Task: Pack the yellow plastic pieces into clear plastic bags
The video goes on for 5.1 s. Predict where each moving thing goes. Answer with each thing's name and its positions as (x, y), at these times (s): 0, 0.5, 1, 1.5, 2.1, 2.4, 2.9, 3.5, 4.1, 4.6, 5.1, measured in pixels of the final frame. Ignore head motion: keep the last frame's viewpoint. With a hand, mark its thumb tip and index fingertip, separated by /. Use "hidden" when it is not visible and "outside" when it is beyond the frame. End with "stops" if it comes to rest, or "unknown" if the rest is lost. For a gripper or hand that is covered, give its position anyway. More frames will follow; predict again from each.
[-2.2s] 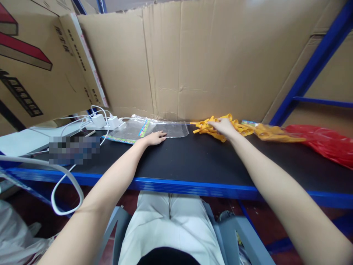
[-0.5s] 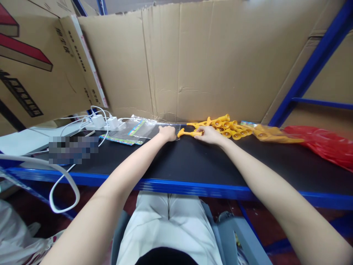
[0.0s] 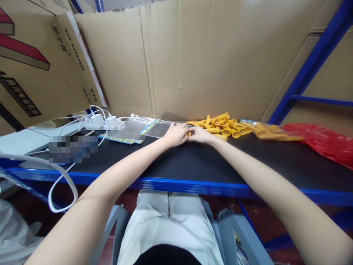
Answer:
clear plastic bag with colorful header: (165, 130) (170, 132) (167, 129) (173, 131) (174, 135) (170, 130) (170, 133) stops
yellow plastic horn-shaped piece: (190, 133) (175, 132) (167, 131) (168, 129) (166, 135) (163, 134) (161, 135) stops
yellow plastic horn-shaped piece: hidden hidden hidden hidden hidden hidden (207, 133) (207, 132) (200, 130) (195, 132) (196, 133)
left hand: (187, 134)/(187, 134) (149, 128)/(150, 125) (155, 126)/(155, 124) (158, 126)/(160, 125) (161, 129)/(162, 127) (156, 130)/(157, 125) (154, 131)/(154, 126) (154, 130)/(154, 125) (154, 131)/(155, 125) (154, 131)/(155, 126) (151, 132)/(153, 126)
right hand: (187, 139)/(186, 138) (181, 137)/(182, 137) (175, 134)/(177, 135) (176, 133)/(175, 135) (177, 136)/(172, 132) (182, 130)/(180, 129) (208, 137)/(210, 132) (211, 136)/(213, 134) (206, 129)/(206, 130) (200, 136)/(201, 136) (199, 136)/(200, 136)

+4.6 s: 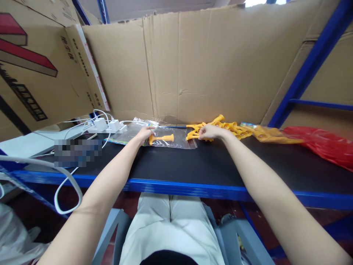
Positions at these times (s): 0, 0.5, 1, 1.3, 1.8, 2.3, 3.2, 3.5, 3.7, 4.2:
clear plastic bag with colorful header: (171, 138) (170, 138) (170, 139) (174, 141) (173, 140) (174, 140) (175, 140) (174, 140) (173, 141) (176, 143)
yellow plastic horn-shaped piece: (162, 138) (161, 138) (163, 140) (167, 143) (168, 143) (168, 142) (167, 143) (168, 143) (168, 144) (170, 145)
yellow plastic horn-shaped piece: (196, 135) (197, 136) (187, 140) (184, 137) (183, 141) (183, 141) (181, 141) (178, 141) (177, 141) (176, 137)
left hand: (156, 134)/(156, 129) (153, 135)/(154, 129) (159, 138)/(157, 128) (166, 138)/(164, 130) (169, 137)/(168, 131) (169, 137)/(167, 132) (167, 136)/(166, 131) (167, 134)/(165, 133) (167, 135)/(166, 133) (173, 138)/(172, 134)
right hand: (200, 139)/(202, 139) (200, 139)/(201, 139) (189, 142)/(189, 142) (186, 139)/(189, 140) (183, 136)/(181, 138) (193, 139)/(190, 133) (187, 139)/(192, 142) (188, 146)/(191, 146) (188, 145)/(189, 145) (177, 139)/(182, 138)

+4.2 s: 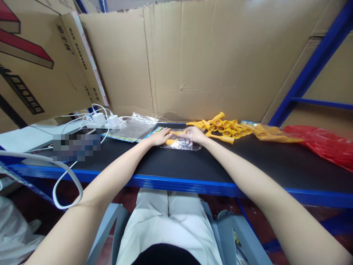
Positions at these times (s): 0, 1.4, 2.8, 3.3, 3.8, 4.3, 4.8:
yellow plastic horn-shaped piece: hidden (204, 136) (198, 133) (200, 137) (192, 132) stops
right hand: (177, 135)/(181, 135) (200, 138)/(203, 138) (206, 129)/(202, 127) (203, 140)/(205, 140) (196, 134)/(197, 136) stops

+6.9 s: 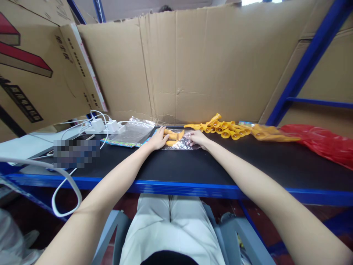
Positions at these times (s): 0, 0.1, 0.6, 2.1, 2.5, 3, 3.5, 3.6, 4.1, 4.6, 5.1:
yellow plastic horn-shaped piece: hidden hidden hidden (193, 127) (193, 126) (193, 125) (202, 113) (201, 116) (189, 137) (184, 141) (181, 138)
left hand: (169, 135)/(167, 128) (168, 135)/(166, 128) (169, 137)/(169, 139) (167, 135)/(169, 135) (168, 135)/(170, 136) (167, 136)/(168, 136) (168, 136)/(169, 136) (167, 136)/(169, 136) (168, 136)/(169, 136) (169, 134)/(170, 131) (166, 130)/(167, 128)
right hand: (185, 138)/(184, 137) (185, 137)/(184, 138) (181, 147)/(180, 146) (212, 127)/(211, 119) (197, 130)/(195, 127) (197, 132)/(191, 128) (197, 117)/(200, 113) (197, 120)/(198, 117) (188, 139)/(185, 137) (186, 139)/(181, 137) (190, 138)/(191, 139)

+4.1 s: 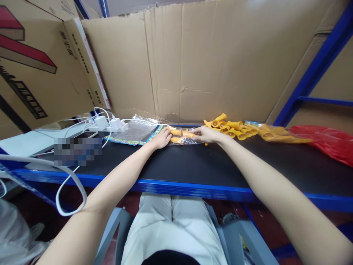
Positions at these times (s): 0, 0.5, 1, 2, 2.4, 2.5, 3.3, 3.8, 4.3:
yellow plastic horn-shaped piece: (194, 136) (188, 140) (184, 137) (184, 133) stops
left hand: (171, 135)/(173, 135) (172, 133)/(173, 130) (169, 128)/(170, 127) (173, 132)/(175, 132) stops
right hand: (193, 139)/(189, 136) (190, 138)/(185, 136) (194, 137)/(195, 138) (196, 133)/(196, 130) (206, 130)/(204, 126) (205, 134)/(203, 132) (211, 130)/(210, 126) (207, 127)/(208, 127) (201, 126)/(205, 125)

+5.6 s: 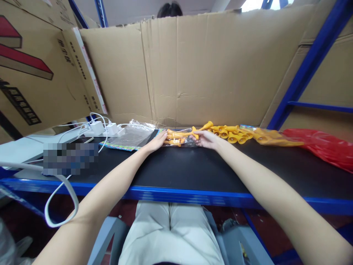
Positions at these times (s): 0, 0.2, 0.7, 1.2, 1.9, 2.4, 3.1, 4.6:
clear plastic bag with colorful header: (177, 138) (177, 138) (177, 140) (177, 141) (177, 138) (177, 138) (177, 147) (181, 159)
yellow plastic horn-shaped piece: (173, 142) (173, 142) (174, 143) (174, 144) (174, 141) (175, 142) (183, 151) (192, 154)
yellow plastic horn-shaped piece: (173, 137) (173, 137) (174, 138) (174, 139) (174, 137) (175, 137) (176, 147) (178, 155)
yellow plastic horn-shaped piece: (173, 133) (173, 133) (173, 133) (173, 134) (173, 133) (173, 133) (168, 144) (166, 154)
yellow plastic horn-shaped piece: hidden hidden hidden hidden hidden hidden (178, 154) (191, 168)
yellow plastic horn-shaped piece: (186, 135) (186, 135) (184, 138) (183, 140) (182, 138) (182, 138) (184, 142) (186, 152)
right hand: (194, 133)/(193, 135) (193, 133)/(192, 137) (190, 137)/(197, 138) (187, 140)/(194, 144) (191, 137)/(193, 139) (193, 138)/(193, 139) (195, 136)/(201, 139) (192, 141)/(191, 139)

